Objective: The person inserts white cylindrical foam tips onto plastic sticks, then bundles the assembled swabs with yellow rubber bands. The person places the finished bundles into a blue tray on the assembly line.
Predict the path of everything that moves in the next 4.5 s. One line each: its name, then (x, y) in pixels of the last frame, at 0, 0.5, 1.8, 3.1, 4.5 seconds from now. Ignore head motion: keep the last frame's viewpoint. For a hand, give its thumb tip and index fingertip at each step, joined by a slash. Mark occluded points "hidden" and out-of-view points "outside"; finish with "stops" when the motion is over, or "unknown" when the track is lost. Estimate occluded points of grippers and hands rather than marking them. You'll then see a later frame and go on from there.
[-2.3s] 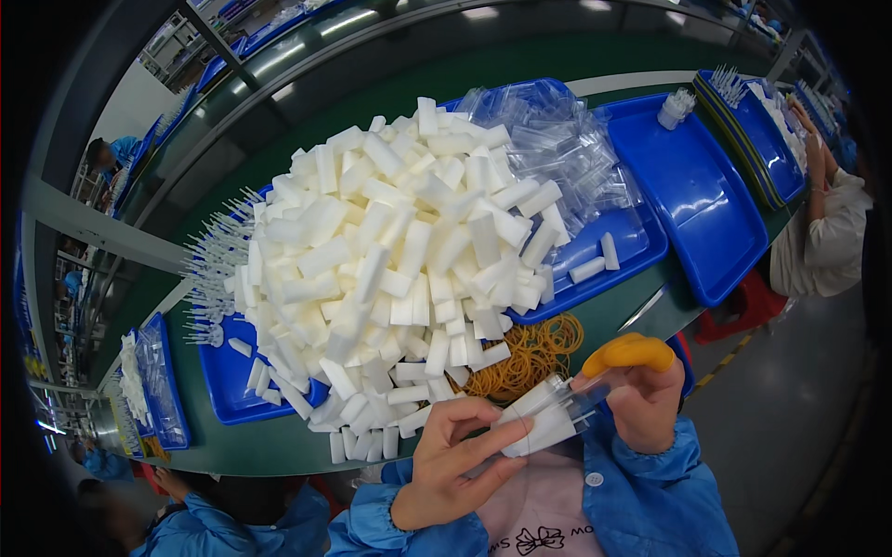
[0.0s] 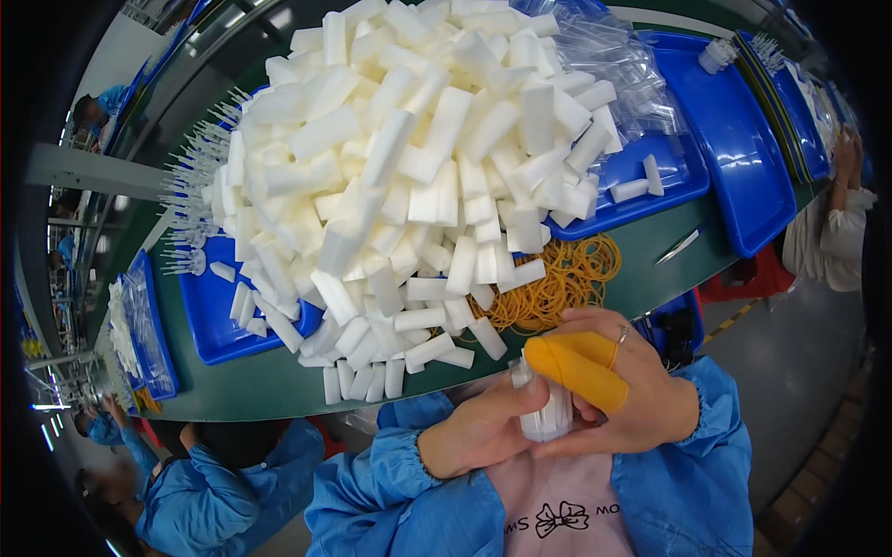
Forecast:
foam swab bundle in clear sleeve: (544, 404) (471, 378) (456, 379) (504, 411) (512, 373)
yellow rubber band: hidden hidden (602, 262) (590, 401) (512, 396)
left hand: (534, 382)/(580, 370) (515, 417)/(512, 330) (519, 400)/(493, 349) (541, 451)/(540, 412) (529, 405)/(541, 334)
right hand: (544, 451)/(531, 360) (597, 324)/(604, 280) (612, 267)/(618, 256) (586, 442)/(575, 422) (709, 267)/(696, 232)

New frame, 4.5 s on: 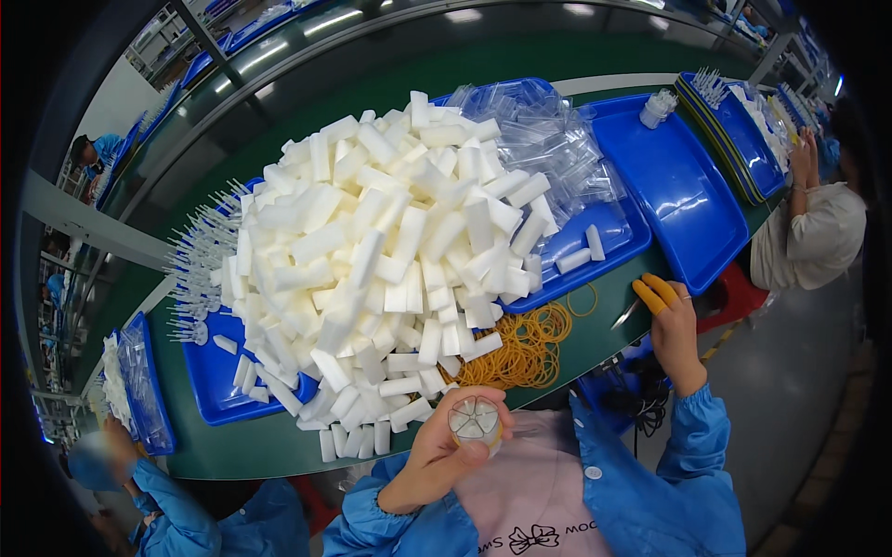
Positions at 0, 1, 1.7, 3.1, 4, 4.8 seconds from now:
foam swab bundle in clear sleeve: (474, 422) (495, 426) (503, 423) (492, 423) (496, 427) (515, 401)
yellow rubber band: (475, 440) (484, 439) (493, 433) (484, 434) (496, 433) (519, 401)
metal tweezers: (629, 311) (667, 336) (594, 414) (569, 359) (563, 344) (620, 288)
left hand: (487, 444)/(498, 391) (522, 437)/(507, 395) (515, 432)/(508, 386) (509, 454)/(518, 402) (467, 407)/(521, 402) (503, 402)/(523, 374)
right hand: (659, 312)/(642, 283) (634, 352)/(625, 340) (545, 419)/(538, 407) (540, 392)/(522, 382) (547, 371)/(532, 364) (554, 446)/(564, 343)

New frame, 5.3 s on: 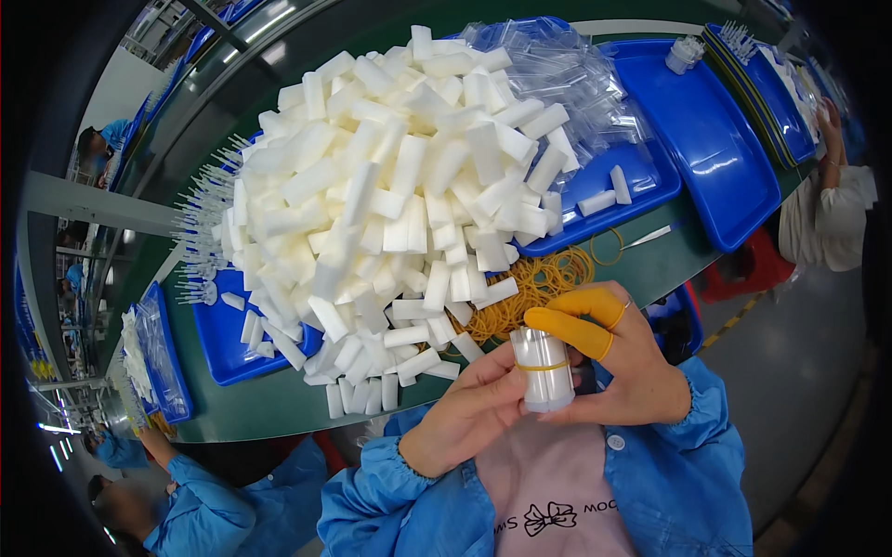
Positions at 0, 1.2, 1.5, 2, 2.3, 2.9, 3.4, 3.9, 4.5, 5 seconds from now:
foam swab bundle in clear sleeve: (544, 369) (544, 371) (538, 366) (538, 365) (531, 352) (728, 92) (677, 50) (669, 51) stops
yellow rubber band: (544, 366) (547, 371) (542, 366) (544, 368) (534, 364) (711, 104) (685, 75) (666, 58) (666, 58) hidden
left hand: (525, 374)/(558, 335) (526, 370)/(556, 332) (527, 365)/(548, 323) (520, 363)/(546, 325) (517, 366)/(544, 332) (388, 420)/(403, 371) (247, 411)/(260, 386) (236, 391)/(246, 371) (232, 310)/(229, 297) (231, 296)/(223, 272)
right hand: (548, 409)/(540, 321) (539, 416)/(541, 324) (536, 410)/(539, 319) (535, 414)/(539, 328) (546, 416)/(551, 307) (719, 114)/(725, 82) (674, 55)/(687, 35) (681, 81)/(678, 65) (662, 137)/(656, 127) (612, 178)/(615, 156)

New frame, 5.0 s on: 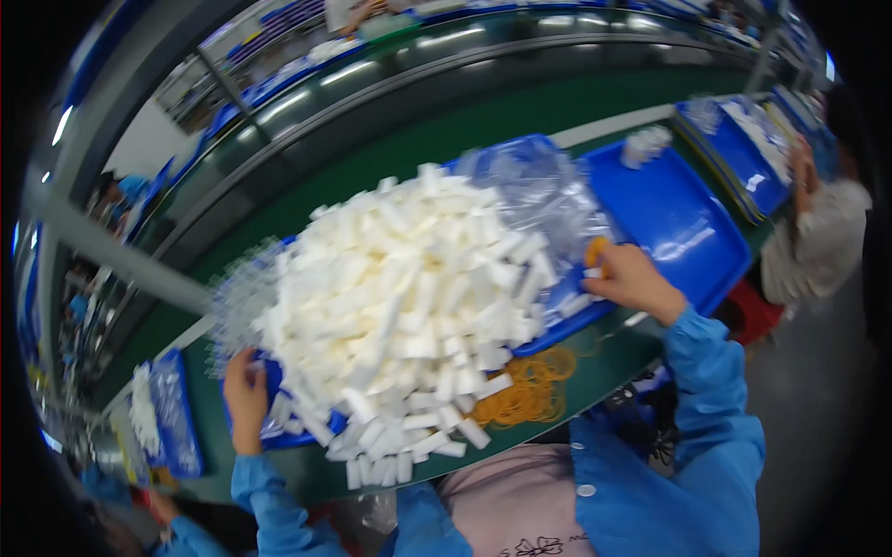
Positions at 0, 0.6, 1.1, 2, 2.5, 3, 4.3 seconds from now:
white plastic base with sticks: hidden (225, 357) (231, 413) (500, 473) (502, 472) (507, 466) (517, 452)
white foam tip: (594, 276) (580, 488) (561, 503) (543, 410) (541, 439) (521, 470) (530, 454)
white foam tip: (574, 305) (574, 305) (574, 305) (574, 305) (574, 305) (574, 305) (555, 395)
left hand: (258, 374)/(252, 352) (242, 363)/(235, 356) (240, 421)/(230, 418) (479, 496)/(482, 477) (489, 495)/(482, 476) (497, 483)/(491, 466) (500, 475)/(504, 464)
right hand: (590, 282)/(592, 262) (583, 494)/(583, 475) (565, 511)/(560, 493) (553, 394)/(547, 376) (552, 423)/(548, 409) (534, 462)/(535, 441) (568, 379)/(559, 372)

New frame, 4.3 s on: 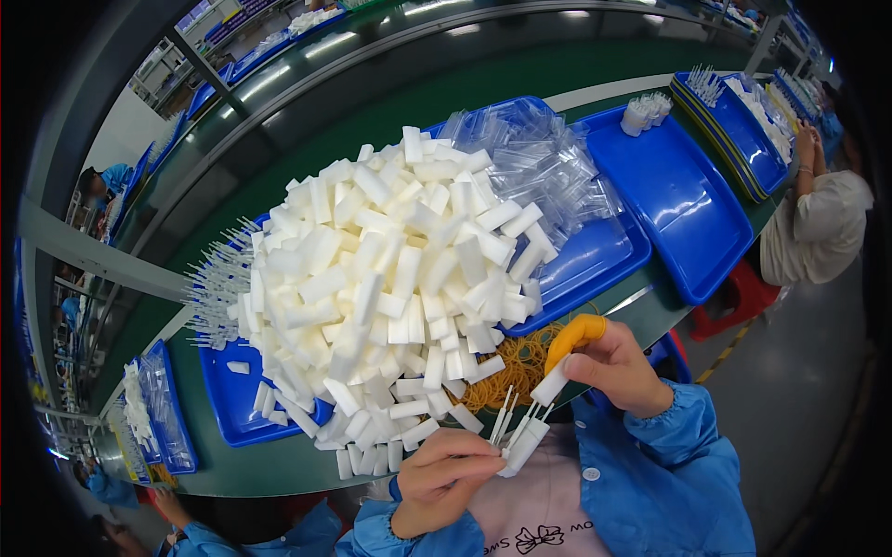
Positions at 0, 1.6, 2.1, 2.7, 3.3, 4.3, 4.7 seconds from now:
white plastic base with sticks: (511, 444) (494, 428) (515, 435) (519, 441) (509, 425) (517, 438) (523, 446)
white foam tip: (525, 446) (508, 427) (529, 433) hidden hidden hidden hidden
white foam tip: (552, 383) (498, 422) (520, 428) hidden hidden hidden hidden
white foam tip: hidden (560, 264) (548, 361) (547, 417) (522, 420) hidden hidden
white foam tip: hidden (528, 327) (528, 327) (528, 327) (528, 327) (551, 398) (544, 434)
left hand: (494, 468)/(498, 459) (485, 457)/(480, 438) (497, 462)/(508, 450) (487, 479)/(526, 467) (495, 451)/(494, 436) (497, 468)/(514, 459) (510, 469)/(511, 454)
right hand: (566, 365)/(555, 357) (562, 264)/(564, 241) (567, 348)/(548, 322) (571, 392)/(557, 379) (548, 355)/(550, 321) (569, 390)/(556, 370) (569, 415)/(555, 397)

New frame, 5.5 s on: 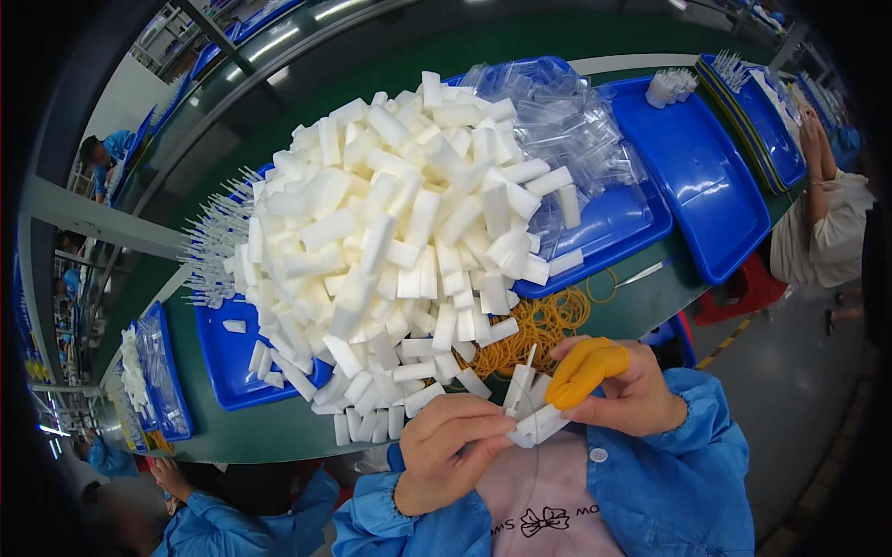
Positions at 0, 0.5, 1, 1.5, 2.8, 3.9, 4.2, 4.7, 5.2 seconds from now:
white plastic base with sticks: (530, 416) (514, 403) (542, 424) (536, 422) (470, 410) (510, 412) stops
white foam tip: (545, 421) (535, 395) hidden hidden hidden hidden hidden hidden hidden
white foam tip: (566, 260) (572, 270) (578, 341) (573, 397) (499, 408) hidden hidden hidden hidden
clear plastic sleeve: hidden hidden hidden hidden (599, 208) (589, 381) (552, 402) (557, 402) (554, 390)
left hand: (508, 433)/(503, 419) (501, 430)/(492, 416) (514, 444)/(526, 436) (507, 460)/(537, 452) (474, 431)/(443, 374) (519, 442)/(495, 388) (517, 445)/(498, 395) (518, 444)/(507, 405) (521, 439)/(508, 398)
right hand: (567, 408)/(561, 386) (581, 274)/(580, 257) (599, 341)/(575, 301) (593, 386)/(578, 365) (606, 228)/(600, 190) (578, 409)/(607, 339) (556, 429)/(580, 365) (558, 440)/(585, 370) (558, 416)/(577, 354)

